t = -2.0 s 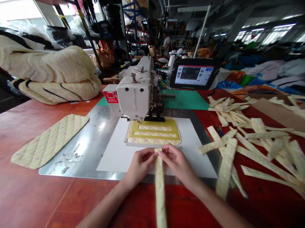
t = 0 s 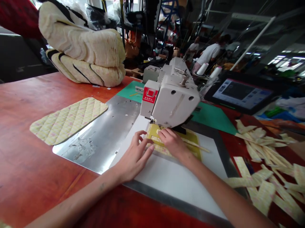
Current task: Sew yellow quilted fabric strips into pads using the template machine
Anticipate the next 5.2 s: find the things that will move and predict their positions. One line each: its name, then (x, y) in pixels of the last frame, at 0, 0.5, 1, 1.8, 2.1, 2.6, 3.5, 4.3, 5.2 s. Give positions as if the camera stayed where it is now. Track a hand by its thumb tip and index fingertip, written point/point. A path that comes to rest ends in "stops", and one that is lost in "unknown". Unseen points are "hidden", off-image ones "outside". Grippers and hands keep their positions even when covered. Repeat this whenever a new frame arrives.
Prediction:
yellow quilted fabric strip: (185, 141) (182, 141) (182, 141) (187, 143) (186, 142) (175, 163) (177, 188) (185, 149) (169, 135)
left hand: (152, 147)/(154, 144) (150, 139)/(151, 137) (155, 139)/(160, 135) (153, 139)/(156, 135) (152, 138)/(156, 136) (172, 144)/(169, 142) (167, 153)/(162, 151) (165, 155)/(160, 146) (154, 153)/(157, 153)
right hand: (162, 136)/(160, 137) (163, 137)/(160, 136) (162, 141)/(157, 134) (161, 136)/(161, 133) (163, 133)/(161, 134) (174, 145)/(167, 148) (172, 150)/(169, 152) (178, 149)/(174, 146) (162, 136)/(159, 137)

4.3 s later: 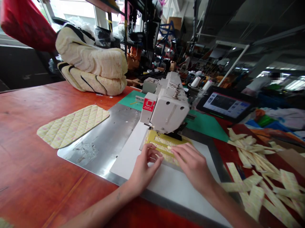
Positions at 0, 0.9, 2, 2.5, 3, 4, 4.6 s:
yellow quilted fabric strip: (179, 152) (165, 141) (181, 147) (183, 151) (183, 150) (183, 150) (176, 145)
left hand: (162, 158)/(157, 150) (152, 157)/(154, 156) (155, 144)/(159, 141) (156, 144)/(159, 140) (157, 145)/(157, 145) (154, 147)/(154, 147) (151, 156)/(155, 143)
right hand: (173, 152)/(169, 150) (159, 142)/(156, 142) (164, 146)/(156, 140) (166, 151)/(163, 142) (169, 149)/(163, 143) (171, 150)/(163, 142) (189, 150)/(181, 147)

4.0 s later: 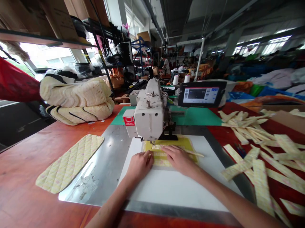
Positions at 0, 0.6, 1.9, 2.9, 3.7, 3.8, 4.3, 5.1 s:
yellow quilted fabric strip: (179, 150) (173, 146) (137, 149) (137, 149) (139, 146) (139, 144) (138, 143) (137, 144)
left hand: (151, 157)/(152, 156) (148, 167)/(148, 153) (144, 155)/(143, 156) (149, 156)/(148, 157) (160, 160)/(161, 159) (156, 157)/(157, 155) (154, 152)/(155, 150) (148, 152)/(156, 149)
right hand: (168, 154)/(159, 149) (186, 147)/(178, 147) (147, 156)/(147, 155) (150, 155)/(150, 154) (182, 161)/(178, 157) (183, 163)/(179, 161) (187, 178)/(182, 179) (161, 154)/(156, 151)

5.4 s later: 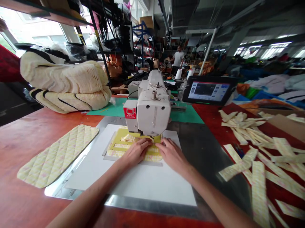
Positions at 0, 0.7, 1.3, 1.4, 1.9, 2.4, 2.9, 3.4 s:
left hand: (146, 147)/(155, 144) (149, 147)/(156, 143) (147, 147)/(154, 143) (148, 147)/(154, 143) (147, 148)/(153, 143) (152, 148)/(153, 147) (145, 145)/(149, 142) (148, 149)/(151, 147)

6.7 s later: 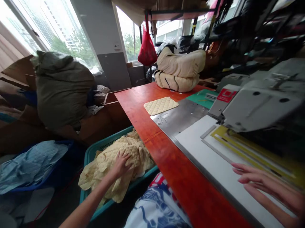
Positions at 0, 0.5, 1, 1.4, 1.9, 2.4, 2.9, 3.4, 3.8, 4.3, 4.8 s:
yellow quilted fabric pad: (161, 105) (162, 103) (189, 137) (230, 173) (247, 163) (250, 155) (248, 154) (251, 154) stops
left hand: (129, 158)/(131, 153) (157, 112)/(158, 106) (184, 144)/(182, 147) (199, 167)/(206, 167) (212, 158)/(221, 157) (209, 143)/(214, 144) (209, 142)/(213, 143) (208, 142)/(211, 143) (208, 142)/(210, 142) (208, 144)/(210, 142) (233, 164)/(236, 165)

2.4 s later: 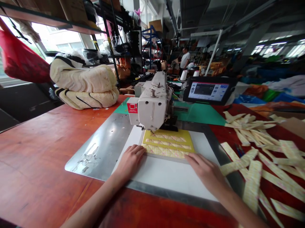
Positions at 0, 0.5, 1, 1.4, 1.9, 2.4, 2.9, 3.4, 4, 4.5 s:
yellow quilted fabric strip: (252, 186) (252, 186) (252, 186) (252, 186) (250, 202) (237, 169) (168, 195) (168, 197) (174, 200) (178, 202)
left hand: (144, 154)/(147, 151) (143, 154)/(146, 151) (143, 154)/(145, 151) (142, 154)/(144, 152) (143, 156)/(144, 151) (162, 167)/(164, 163) (166, 158)/(163, 158) (167, 161)/(165, 158) (167, 161)/(165, 163) (168, 164)/(164, 161)
right hand: (196, 161)/(186, 156) (193, 160)/(183, 157) (194, 160)/(183, 158) (196, 165)/(186, 161) (265, 195)/(251, 188) (231, 168)/(228, 168) (167, 172)/(166, 172) (167, 162)/(166, 159) (168, 162)/(168, 163) (169, 160)/(167, 163)

